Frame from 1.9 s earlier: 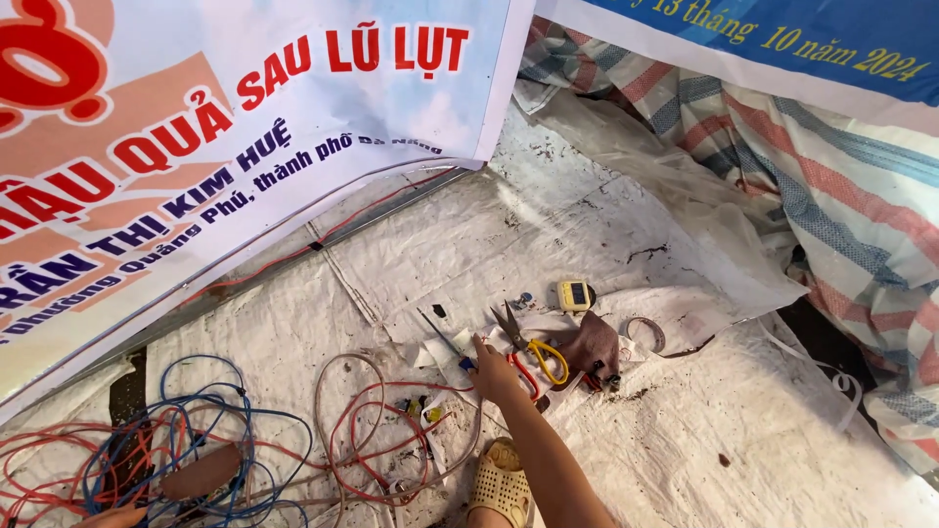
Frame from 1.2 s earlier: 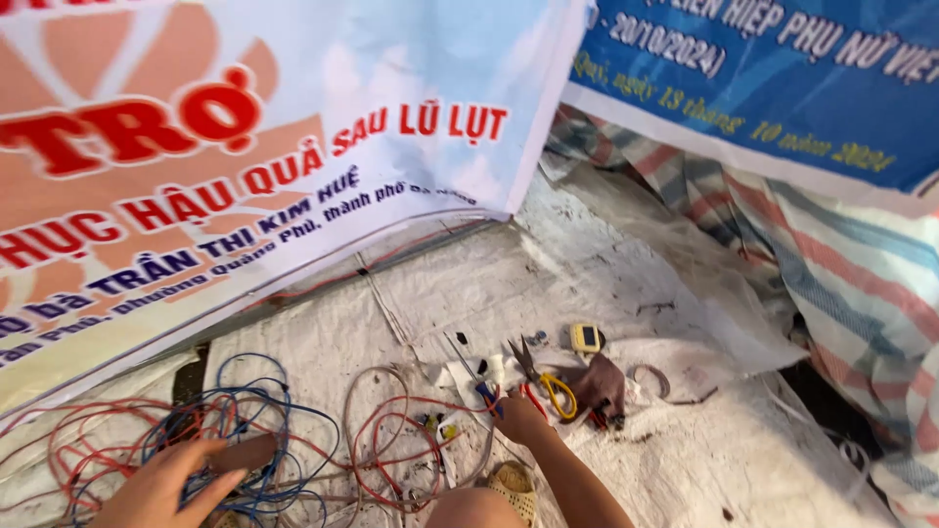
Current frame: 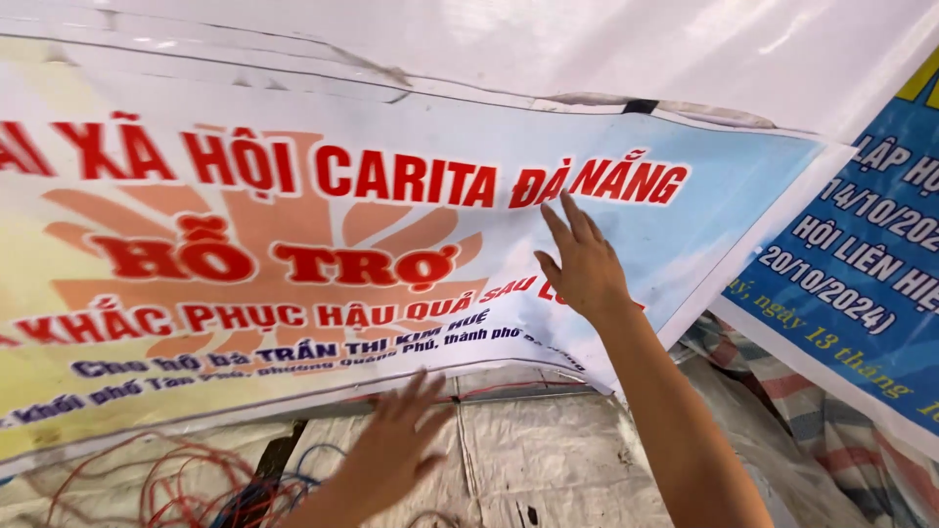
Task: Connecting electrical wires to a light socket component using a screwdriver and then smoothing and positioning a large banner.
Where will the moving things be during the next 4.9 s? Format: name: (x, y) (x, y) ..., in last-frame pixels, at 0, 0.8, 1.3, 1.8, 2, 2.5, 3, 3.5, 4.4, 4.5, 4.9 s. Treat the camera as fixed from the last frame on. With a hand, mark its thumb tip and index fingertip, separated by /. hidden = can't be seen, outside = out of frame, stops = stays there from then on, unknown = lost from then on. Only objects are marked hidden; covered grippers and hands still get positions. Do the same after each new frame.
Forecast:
yellow and light-blue banner with red lettering: (279, 264) (339, 244) (387, 245) (405, 238) (418, 234) (428, 224) (411, 237) (419, 236) (385, 238) (365, 251) (307, 274)
left hand: (446, 454)/(454, 405) (514, 161)/(515, 99) (560, 165)/(576, 101) (585, 156)/(612, 98) (572, 152)/(605, 97) (558, 152)/(591, 93) (554, 157)/(598, 98) (557, 151)/(599, 97) (546, 152)/(592, 100) (537, 159)/(589, 110) (512, 306)/(528, 258)
right hand: (542, 257)/(548, 209) (721, 168)/(787, 139) (726, 165)/(783, 144) (689, 164)/(718, 130) (730, 169)/(769, 137) (762, 180)/(803, 157) (786, 159)/(791, 171) (784, 147)/(797, 164) (812, 161)/(787, 177) (824, 183)/(791, 197) (712, 329)/(713, 334)

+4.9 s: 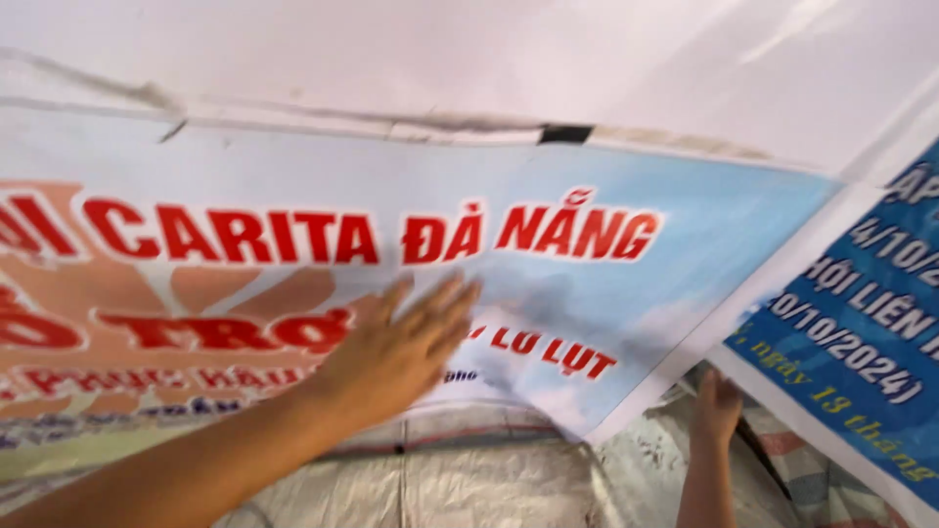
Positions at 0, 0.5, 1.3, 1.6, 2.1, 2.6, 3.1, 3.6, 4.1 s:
yellow and light-blue banner with red lettering: (205, 315) (154, 302) (248, 294) (265, 299) (281, 291) (289, 291) (281, 282) (259, 294) (227, 297)
left hand: (441, 374)/(463, 314) outside (159, 524)/(158, 496) (165, 519)/(159, 493) (168, 503)/(170, 474) (180, 500)/(179, 468) (155, 502)/(168, 471) outside/(156, 501) outside/(164, 482)
right hand: (712, 372)/(713, 376) (505, 495)/(519, 479) (295, 467)/(311, 443) (292, 465)/(309, 437) (311, 464)/(312, 436) (291, 469)/(295, 440) (297, 470)/(298, 450) (313, 465)/(328, 450) (315, 472)/(331, 452)

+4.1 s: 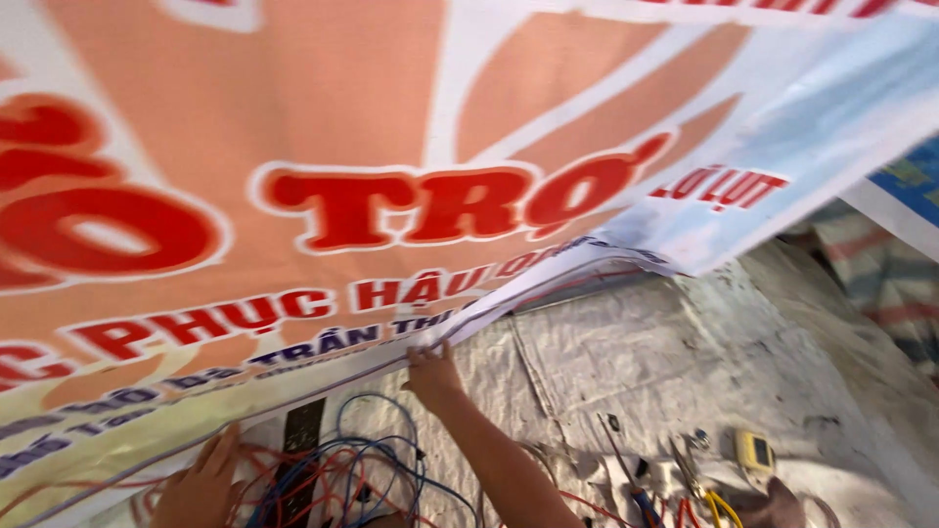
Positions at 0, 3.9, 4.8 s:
yellow and light-blue banner with red lettering: (249, 213) (496, 119) (561, 117)
right hand: (405, 386)/(413, 364) (698, 396)/(699, 378) (676, 397)/(666, 398)

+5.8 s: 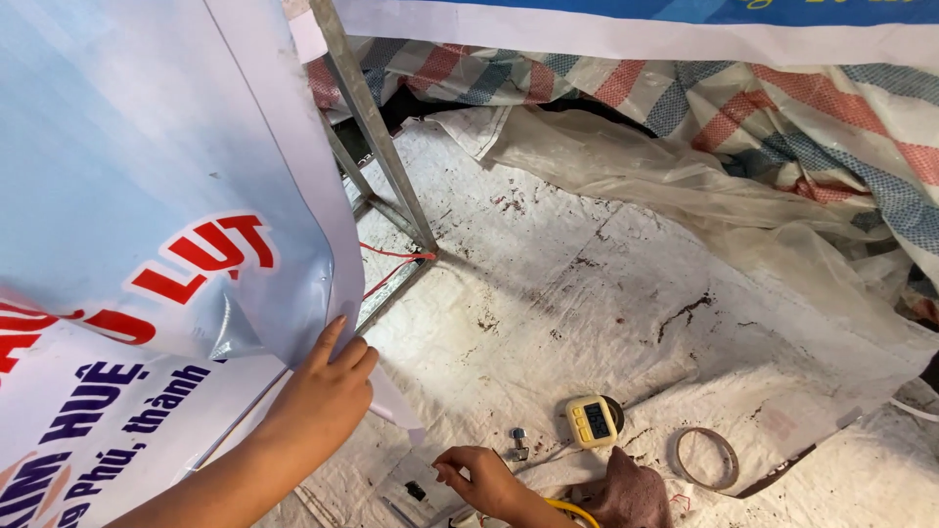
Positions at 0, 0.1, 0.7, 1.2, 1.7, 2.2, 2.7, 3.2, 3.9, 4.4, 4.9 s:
yellow and light-blue banner with red lettering: (132, 249) (129, 251) (128, 254) (110, 289) (104, 300) (107, 304) (135, 326) (109, 356) outside stops
left hand: (348, 392)/(351, 389) (358, 389)/(362, 385) (400, 298)/(396, 310) (437, 296)/(439, 295) (341, 448)/(339, 430) (288, 432)/(295, 422) (272, 429)/(278, 420) (261, 465)/(263, 458) outside outside outside
right hand: (440, 472)/(438, 471) (439, 474)/(435, 468) (442, 457)/(435, 434) (442, 402)/(444, 409) (412, 333)/(437, 318) (388, 326)/(395, 322) (406, 278)/(410, 293) (340, 367)/(361, 353) (346, 436)/(351, 426) (327, 481)/(330, 463) outside

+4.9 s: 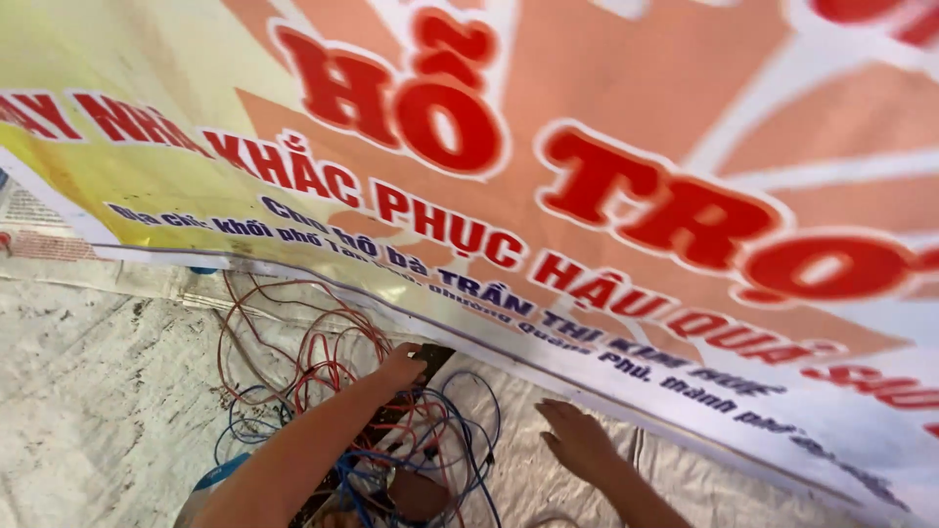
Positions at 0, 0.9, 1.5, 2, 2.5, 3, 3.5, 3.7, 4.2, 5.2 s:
yellow and light-blue banner with red lettering: (499, 154) (584, 195) (594, 186) (614, 194) (639, 198) (610, 191) (617, 170) (615, 171) (617, 175) (535, 152)
left hand: (423, 366)/(423, 349) (399, 319)/(408, 316) (432, 328)/(439, 326) (424, 322)/(431, 319) (412, 318)/(414, 319) (413, 311)/(412, 311) (413, 299)/(411, 306) (411, 298)/(411, 306) (400, 297)/(405, 305) (374, 277)/(367, 282)
right hand: (549, 436)/(542, 406) (511, 387)/(513, 363) (462, 372)/(459, 347) (459, 377)/(456, 350) (464, 384)/(460, 349) (477, 396)/(476, 359) (494, 397)/(496, 364) (490, 395)/(494, 366) (484, 387)/(492, 359) (443, 378)/(447, 341)

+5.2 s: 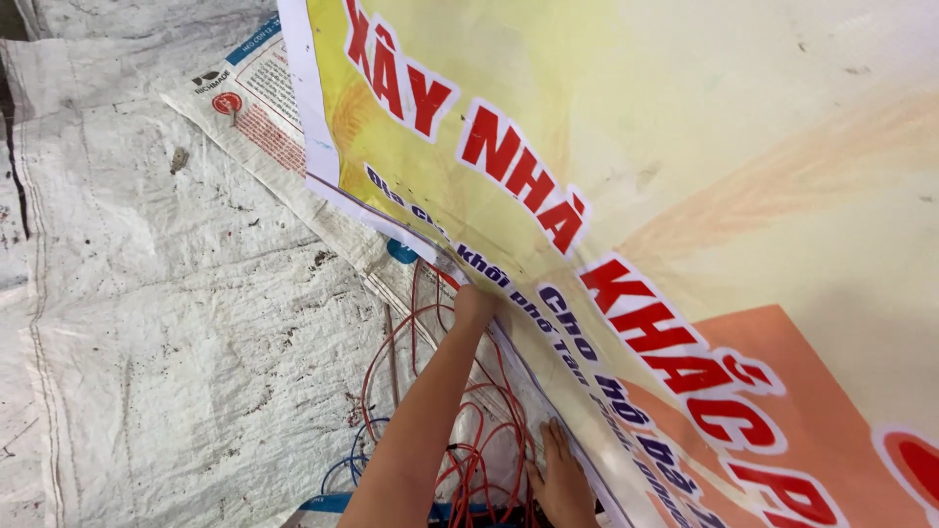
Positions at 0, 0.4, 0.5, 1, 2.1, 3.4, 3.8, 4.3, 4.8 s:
yellow and light-blue banner with red lettering: (778, 308) (743, 298) (736, 295) (731, 286) (929, 474) stops
left hand: (494, 301)/(481, 299) (471, 272)/(458, 266) (471, 272)/(455, 262) (466, 269)/(443, 251) (414, 316)/(420, 301) outside/(575, 488) outside outside outside
right hand: (526, 464)/(545, 424) (523, 461)/(541, 427) (523, 461)/(542, 427) (522, 461)/(542, 427) outside/(527, 516) outside outside outside outside

